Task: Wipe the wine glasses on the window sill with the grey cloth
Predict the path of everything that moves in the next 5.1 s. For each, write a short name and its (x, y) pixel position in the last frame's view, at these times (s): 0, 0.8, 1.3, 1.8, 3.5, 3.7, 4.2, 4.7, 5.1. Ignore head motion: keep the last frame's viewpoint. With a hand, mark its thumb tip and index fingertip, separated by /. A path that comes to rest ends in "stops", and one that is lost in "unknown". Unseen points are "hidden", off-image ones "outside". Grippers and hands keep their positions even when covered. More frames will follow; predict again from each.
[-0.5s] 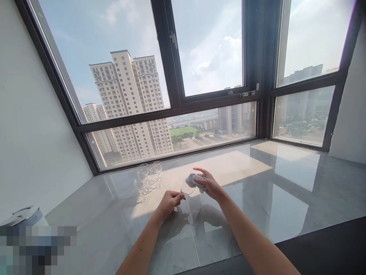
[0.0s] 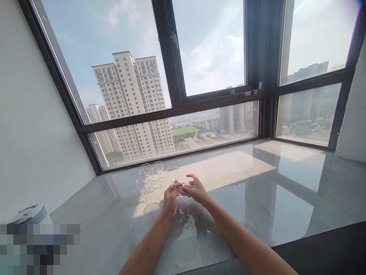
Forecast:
grey cloth: (185, 189) (195, 174) (196, 184) (196, 180) (211, 169) (210, 171) (204, 175) (196, 179) (185, 187)
clear wine glass: (176, 185) (186, 185) (186, 191) (182, 182) (201, 161) stops
clear wine glass: hidden hidden hidden hidden hidden (143, 186) (143, 186) (174, 182) (180, 186)
left hand: (179, 184)/(183, 186) (186, 189)/(188, 196) (184, 196)/(180, 205) (183, 188)/(182, 198) (201, 175)/(200, 173) (188, 184)/(189, 181) (147, 190)/(133, 190) (172, 188)/(171, 183) (173, 192)/(175, 192)
right hand: (182, 188)/(186, 178) (195, 173)/(201, 167) (195, 183)/(196, 176) (194, 179)/(197, 173) (212, 168)/(218, 164) (210, 171)/(215, 165) (205, 175)/(209, 167) (196, 179)/(199, 169) (187, 189)/(185, 177)

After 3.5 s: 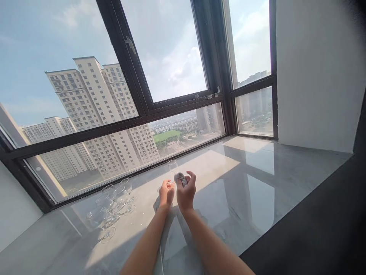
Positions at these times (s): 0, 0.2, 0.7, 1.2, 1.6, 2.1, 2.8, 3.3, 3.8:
grey cloth: (180, 180) (180, 181) (175, 187) (166, 194) (152, 207) (162, 195) (157, 210) (161, 198) (155, 208)
clear wine glass: hidden (104, 216) (104, 216) (143, 202) (151, 205) (150, 204) (155, 210) (154, 205) (147, 202)
left hand: (173, 186)/(173, 184) (156, 202)/(158, 197) (108, 222)/(87, 227) (139, 212)/(139, 205) (140, 216)/(144, 214) (142, 214)/(146, 210) (142, 218)/(148, 215) (149, 215)/(151, 218) (145, 210)/(149, 218)
right hand: (181, 178)/(186, 172) (179, 182)/(184, 174) (176, 187)/(180, 176) (166, 194)/(169, 181) (155, 209)/(151, 195) (160, 196)/(165, 185) (155, 211)/(157, 196) (160, 195)/(164, 187) (152, 207)/(158, 194)

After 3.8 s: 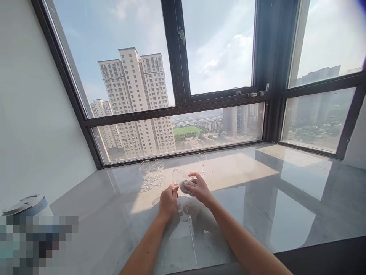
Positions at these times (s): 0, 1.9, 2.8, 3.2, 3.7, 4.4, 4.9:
grey cloth: (187, 186) (198, 172) (192, 184) (190, 188) (189, 182) (194, 177) (193, 180)
clear wine glass: (178, 181) (205, 169) (204, 167) (204, 167) (204, 167) hidden hidden
clear wine glass: hidden (154, 171) (145, 174) (141, 173) (180, 178) (185, 185) (181, 176)
left hand: (177, 186)/(179, 194) (206, 172)/(209, 171) (148, 183)/(140, 180) (146, 179)/(146, 179) (174, 185)/(174, 188) (175, 188)/(178, 192) (178, 184)/(180, 188)
right hand: (185, 185)/(190, 177) (199, 174)/(201, 166) (194, 186)/(193, 175) (194, 192)/(190, 177) (192, 186)/(189, 174) (193, 179)/(196, 170) (191, 181)/(196, 173)

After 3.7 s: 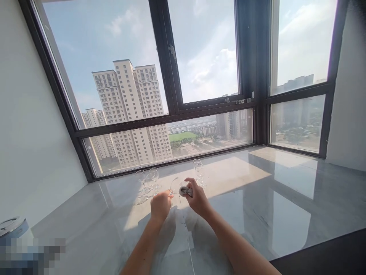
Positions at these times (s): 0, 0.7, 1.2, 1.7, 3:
clear wine glass: (176, 188) (180, 195) (176, 186) (184, 194) (181, 193)
left hand: (170, 196)/(171, 198) (172, 198)/(174, 203) (174, 194)/(176, 198) (177, 200)/(178, 203) (174, 198)/(175, 203)
right hand: (188, 195)/(185, 183) (189, 187)/(192, 178) (187, 190)/(192, 181) (188, 190)/(190, 182) (189, 188)/(193, 181)

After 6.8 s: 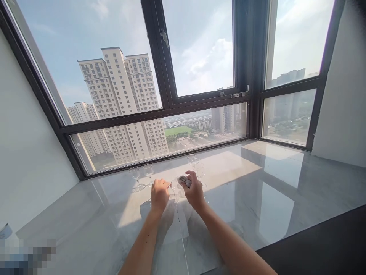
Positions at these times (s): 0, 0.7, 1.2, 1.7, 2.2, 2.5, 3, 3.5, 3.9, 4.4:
clear wine glass: (177, 185) (174, 177) (176, 184) (178, 185) (178, 185) (178, 186) (179, 185) (178, 185) (179, 187) (169, 179)
left hand: (166, 187)/(171, 187) (171, 185)/(173, 189) (162, 188)/(168, 185) (166, 191)/(172, 189) (171, 191)/(174, 192) (171, 193)/(174, 194) (170, 191)/(174, 189) (175, 188)/(178, 187) (174, 190)/(176, 193) (171, 179)/(176, 179)
right hand: (184, 183)/(185, 175) (183, 182)/(186, 174) (185, 182)/(188, 173) (182, 190)/(183, 180) (180, 190)/(183, 181) (184, 185)/(188, 177) (188, 183)/(193, 175) (180, 188)/(184, 178) (184, 181)/(190, 174) (182, 184)/(187, 176)

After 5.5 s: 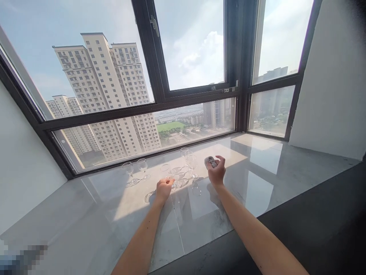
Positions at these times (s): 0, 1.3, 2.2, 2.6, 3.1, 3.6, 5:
grey cloth: (211, 163) (211, 163) (211, 164) (206, 163) (185, 177) stops
clear wine glass: (166, 173) (176, 159) stops
clear wine glass: (142, 167) (142, 167) (148, 167) (167, 174) (178, 178) (175, 179) (179, 180)
left hand: (173, 179)/(169, 188) (178, 175)/(177, 171) (152, 174)/(154, 175) (174, 178)/(174, 182) (171, 181)/(177, 182) (168, 180)/(171, 178) (171, 185)/(176, 183)
right hand: (208, 162)/(215, 157) (209, 162)/(215, 158) (208, 163)/(215, 159) (204, 165)/(209, 159) (187, 179)/(184, 173) (187, 179)/(186, 171) (186, 178)/(188, 169)

